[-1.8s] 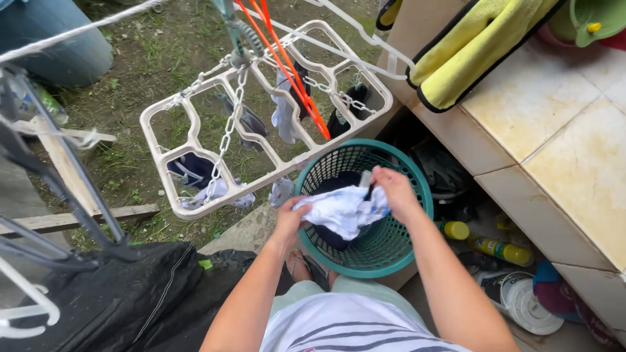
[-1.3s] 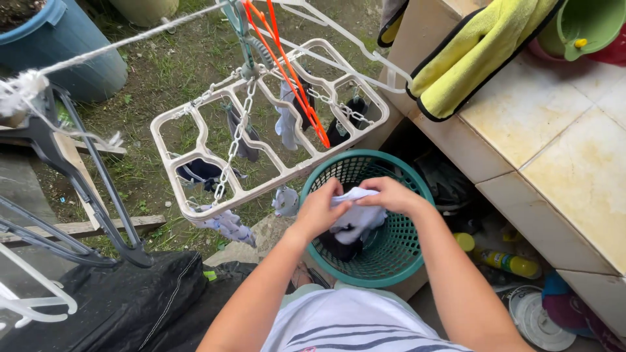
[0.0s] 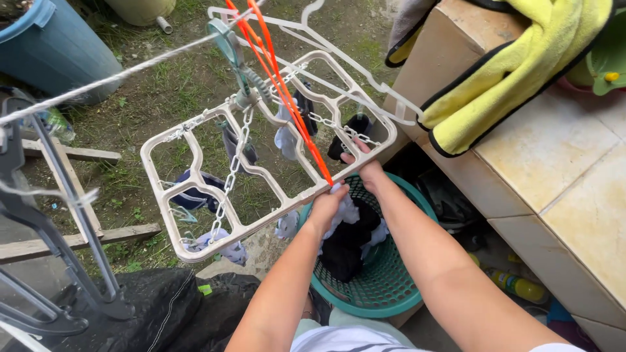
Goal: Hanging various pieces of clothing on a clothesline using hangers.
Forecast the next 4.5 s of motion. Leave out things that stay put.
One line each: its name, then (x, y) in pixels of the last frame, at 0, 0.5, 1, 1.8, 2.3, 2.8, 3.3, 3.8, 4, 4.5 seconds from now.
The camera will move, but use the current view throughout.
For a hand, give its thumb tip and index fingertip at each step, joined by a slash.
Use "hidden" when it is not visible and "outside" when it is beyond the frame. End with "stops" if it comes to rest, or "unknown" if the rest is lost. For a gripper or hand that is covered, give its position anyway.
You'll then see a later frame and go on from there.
white plastic clip hanger rack: (269, 156) (272, 154) (275, 153) (279, 152) (274, 147) (260, 146) (253, 154) (267, 150) (269, 156) (270, 163)
small white garment with blue print: (342, 210) (334, 207) (348, 197) (346, 153) (332, 175) (288, 212) stops
left hand: (346, 187)/(343, 181) (331, 180)/(324, 177) (340, 173)/(337, 175) (326, 174)/(325, 175) (315, 176)/(314, 175) (303, 185)/(299, 176) (268, 188)/(270, 177) (189, 222)/(205, 214) (192, 206)/(204, 199) (196, 207)/(183, 222)
right hand: (342, 155)/(352, 139) (350, 152)/(343, 152) (348, 159)/(342, 158) (355, 142)/(338, 139) (338, 161)/(329, 165) (345, 182)/(342, 167) (348, 196)/(327, 174) (361, 199)/(338, 173) (365, 202)/(342, 175) (375, 202)/(352, 177)

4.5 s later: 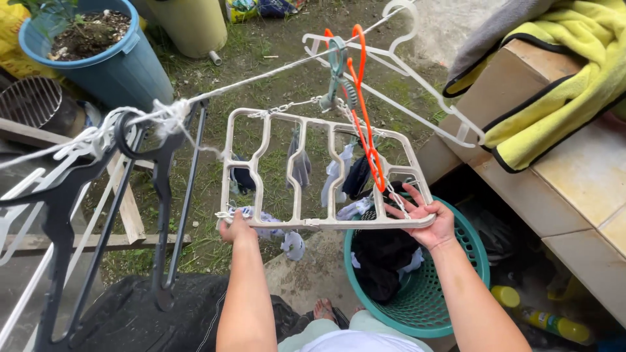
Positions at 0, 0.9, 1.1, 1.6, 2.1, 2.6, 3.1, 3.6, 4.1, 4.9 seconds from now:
white plastic clip hanger rack: (323, 169) (349, 189) (356, 192) (382, 188) (397, 197) (380, 201) (334, 189) (321, 182) (311, 186) (296, 186)
left hand: (237, 211)/(223, 225) (238, 175)/(242, 180) (268, 204)/(272, 208) (300, 236)/(311, 255) (329, 239)/(325, 246) (301, 233)/(294, 235) (266, 199)/(259, 197) (259, 197)/(250, 191) (253, 204)/(243, 196) (254, 207)/(240, 199)
right hand: (429, 207)/(403, 185) (384, 215)/(371, 203) (398, 213)/(384, 200) (458, 227)/(438, 205) (477, 239)/(452, 217) (483, 237)/(456, 216) (452, 239)/(435, 220) (431, 240)/(423, 233) (415, 213)/(424, 214) (239, 100)/(246, 92)

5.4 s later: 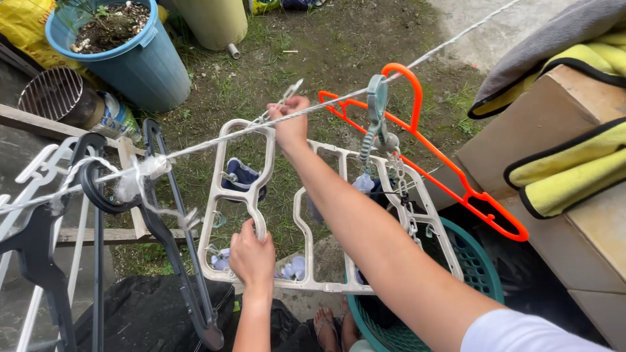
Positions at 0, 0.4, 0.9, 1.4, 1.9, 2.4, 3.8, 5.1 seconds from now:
white plastic clip hanger rack: (323, 210) (328, 207) (331, 213) (350, 222) (346, 211) (349, 205) (335, 194) (343, 213)
left hand: (267, 233)/(254, 221) (275, 233)/(259, 220) (278, 234)/(263, 223) (297, 251)/(277, 246) (307, 250)/(287, 244) (301, 229)/(294, 223) (279, 150)/(280, 143) (304, 141)/(305, 137)
right hand: (272, 109)/(286, 100) (297, 126)/(301, 118) (316, 130)/(316, 123) (322, 147)/(319, 139) (320, 144)/(317, 137) (308, 157)/(305, 151) (347, 93)/(349, 93) (347, 141)/(343, 145)

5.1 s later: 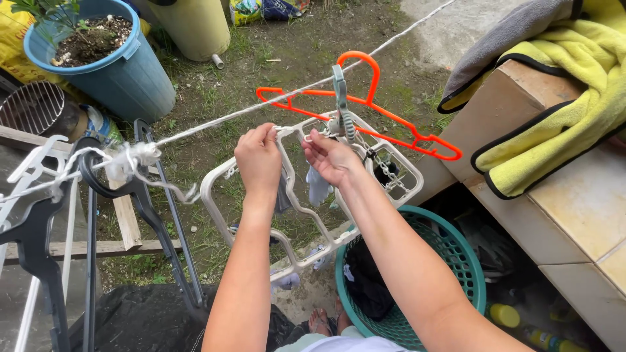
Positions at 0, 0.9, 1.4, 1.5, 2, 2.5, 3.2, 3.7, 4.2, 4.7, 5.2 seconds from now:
white plastic clip hanger rack: (313, 196) (321, 186) (323, 191) (323, 191) (324, 187) (319, 189) (303, 197) (306, 201) (310, 199) (310, 201) (311, 195)
left hand: (272, 129)/(272, 125) (285, 132)/(285, 128) (288, 134)/(288, 133) (288, 135)/(289, 135) (289, 136)/(289, 135) (280, 136)/(280, 133) (262, 151)/(262, 147) (265, 233)/(267, 231) (286, 246)/(287, 231) (281, 224)/(283, 219) (286, 221)/(282, 228)
right hand: (315, 131)/(311, 135) (317, 129)/(317, 122) (312, 135)/(312, 128) (313, 136)/(312, 130) (313, 133)/(313, 128) (317, 142)/(309, 138) (319, 214)/(325, 216) (323, 209)/(330, 215) (326, 207)/(328, 209) stops

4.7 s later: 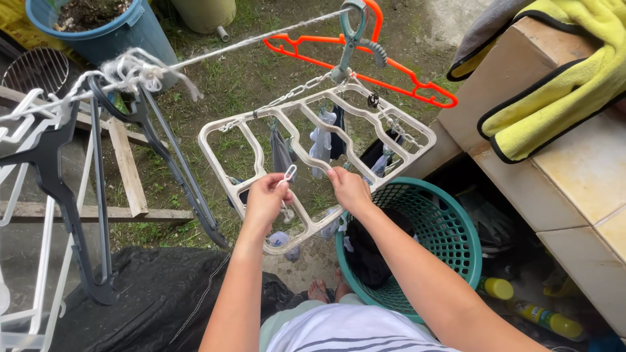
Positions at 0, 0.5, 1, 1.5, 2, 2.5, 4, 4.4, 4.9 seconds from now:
left hand: (287, 184)/(289, 180) (290, 183)/(287, 189) (296, 186)/(283, 188) (293, 189)/(282, 191) (285, 172)/(287, 179) (274, 163)/(282, 174) (319, 191)/(318, 192) (315, 199)/(315, 198) (309, 207)/(310, 207)
right hand: (329, 171)/(330, 174) (331, 168)/(332, 172) (355, 78)/(346, 73) (352, 91)/(347, 88) (307, 172)/(300, 175) (280, 211)/(281, 199) (317, 140)/(312, 145) (322, 138)/(323, 124) (362, 119)/(353, 109)

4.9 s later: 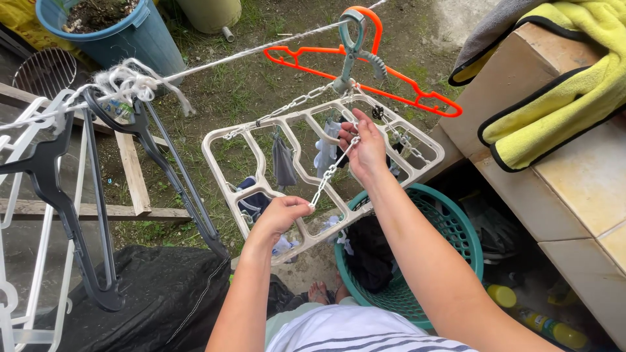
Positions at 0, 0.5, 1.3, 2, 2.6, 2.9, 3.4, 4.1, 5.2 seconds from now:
white plastic clip hanger rack: (319, 172) (320, 172) (317, 163) (322, 167) (312, 167) (307, 165) (307, 167) (287, 156) (291, 170)
left hand: (311, 209)/(311, 209) (307, 205)/(306, 204) (303, 191)/(304, 190) (297, 187)/(292, 184) (291, 185)/(284, 180) (288, 186)/(281, 181) (284, 186)/(277, 182) (261, 177)/(257, 176) (258, 196)/(249, 192)
right hand: (364, 120)/(355, 110) (359, 123)/(357, 110) (308, 189)/(308, 189) (386, 97)/(380, 96) (364, 55)/(354, 50) (374, 46)/(343, 53) (347, 73)/(339, 68) (324, 27)/(321, 28) (279, 69)/(288, 64)

